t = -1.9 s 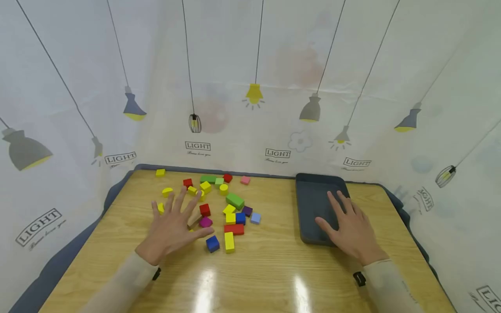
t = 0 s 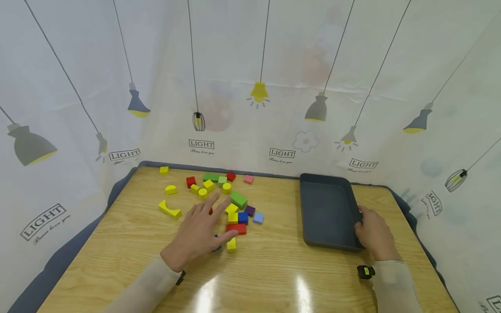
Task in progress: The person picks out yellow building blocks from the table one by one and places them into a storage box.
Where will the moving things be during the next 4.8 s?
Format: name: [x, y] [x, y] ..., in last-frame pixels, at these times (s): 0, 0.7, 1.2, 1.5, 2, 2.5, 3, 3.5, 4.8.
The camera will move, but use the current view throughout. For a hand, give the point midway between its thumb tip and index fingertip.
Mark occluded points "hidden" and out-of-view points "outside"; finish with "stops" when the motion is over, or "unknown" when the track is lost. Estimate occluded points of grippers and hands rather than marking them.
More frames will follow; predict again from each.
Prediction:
yellow cube block: [233, 218] [233, 218] [234, 217] [233, 217] [233, 213] [246, 209] [274, 211] [304, 213] hidden
left hand: [236, 212] [240, 213] [238, 215] [238, 217] [238, 212] [253, 208] [279, 209] [306, 212] [339, 226]

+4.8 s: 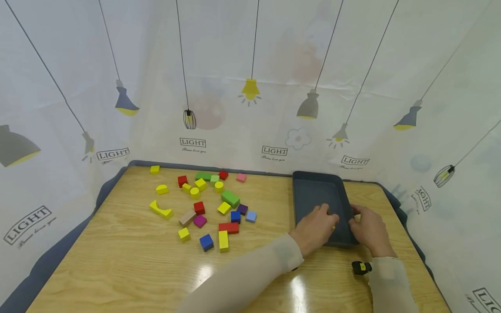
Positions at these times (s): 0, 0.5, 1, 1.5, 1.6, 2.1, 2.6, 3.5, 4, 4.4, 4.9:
long yellow rectangular block: [224, 241] [224, 241] [224, 241] [224, 241] [224, 241] [224, 241] [224, 241] [224, 240] [227, 237] [238, 233] [262, 225]
left hand: [332, 223] [331, 223] [316, 221] [294, 224] [289, 224] [254, 225] [233, 232] [230, 240] [233, 237] [244, 232] [267, 224]

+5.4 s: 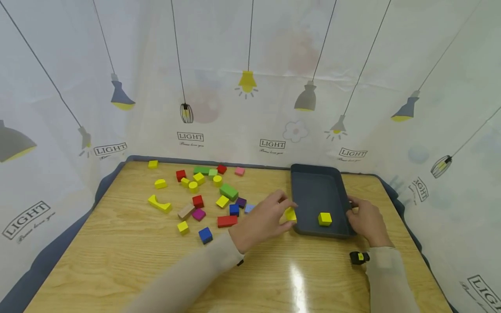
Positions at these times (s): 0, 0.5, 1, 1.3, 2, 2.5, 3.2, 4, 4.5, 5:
long yellow rectangular block: [290, 215] [311, 217] [312, 220] [310, 220] stops
left hand: [294, 214] [313, 215] [316, 217] [312, 215] [280, 209] [247, 198] [230, 201] stops

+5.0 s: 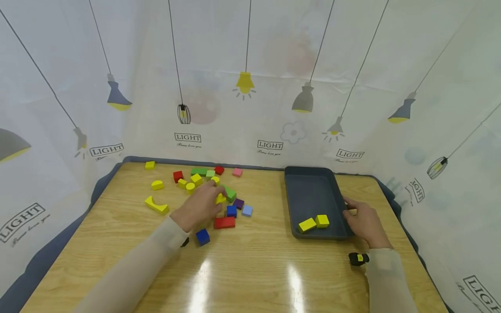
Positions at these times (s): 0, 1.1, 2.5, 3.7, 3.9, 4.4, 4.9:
flat yellow square block: [221, 198] [275, 200] hidden [296, 209] stops
left hand: [226, 201] [279, 200] [309, 209] [245, 203] [230, 205] [198, 217] [189, 226]

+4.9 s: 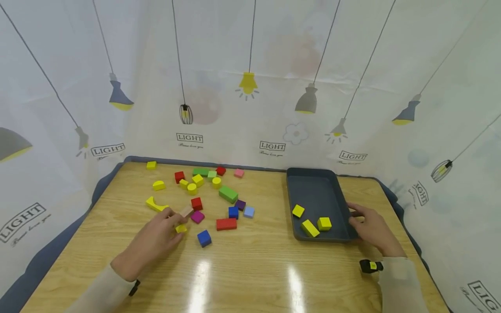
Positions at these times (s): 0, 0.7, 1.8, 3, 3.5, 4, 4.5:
small yellow cube block: [181, 229] [184, 225] [269, 215] [304, 226] [300, 229] stops
left hand: [190, 227] [193, 224] [274, 216] [307, 223] [294, 215] [264, 198] [235, 183]

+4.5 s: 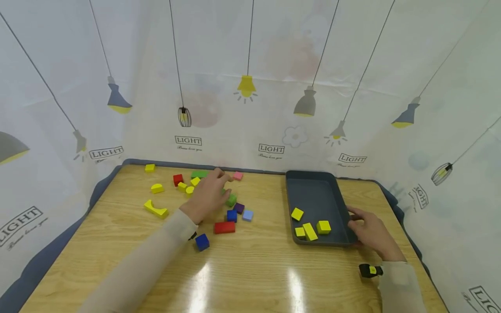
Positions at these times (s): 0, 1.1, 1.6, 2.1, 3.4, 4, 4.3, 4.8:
yellow cylinder block: hidden [215, 187] [215, 186] [220, 184] [284, 195] [306, 211] [310, 213] [310, 212]
left hand: [234, 185] [221, 188] [221, 186] [227, 183] [286, 196] [307, 209] [310, 210] [304, 208]

